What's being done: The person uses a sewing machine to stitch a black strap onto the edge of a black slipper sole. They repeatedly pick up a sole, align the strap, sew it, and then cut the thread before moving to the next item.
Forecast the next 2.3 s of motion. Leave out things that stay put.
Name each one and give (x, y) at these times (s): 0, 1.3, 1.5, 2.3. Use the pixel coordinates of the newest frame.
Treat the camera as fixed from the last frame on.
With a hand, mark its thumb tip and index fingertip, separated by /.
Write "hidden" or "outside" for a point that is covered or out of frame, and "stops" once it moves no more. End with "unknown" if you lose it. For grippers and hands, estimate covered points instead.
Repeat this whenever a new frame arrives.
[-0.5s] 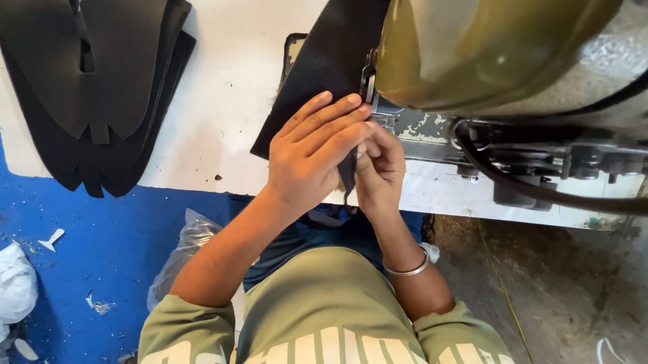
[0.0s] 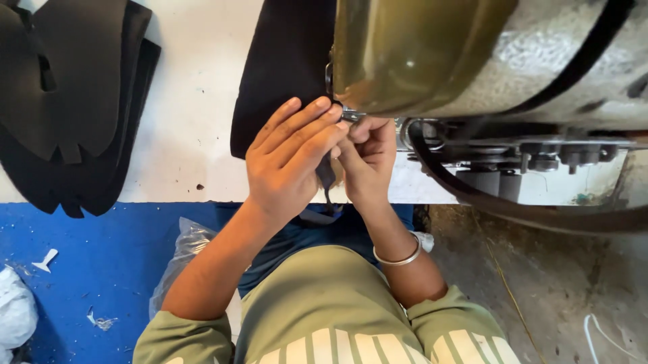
black slipper sole piece: (283, 71) (240, 122) stops
long black strap: (326, 172) (316, 155) (333, 269) (338, 157)
left hand: (337, 135)/(339, 122) (294, 261)/(299, 252) (283, 254)/(289, 247) (314, 234)/(316, 225)
right hand: (337, 136)/(357, 129) (322, 192)/(301, 180) (343, 351)/(310, 341) (332, 201)/(326, 181)

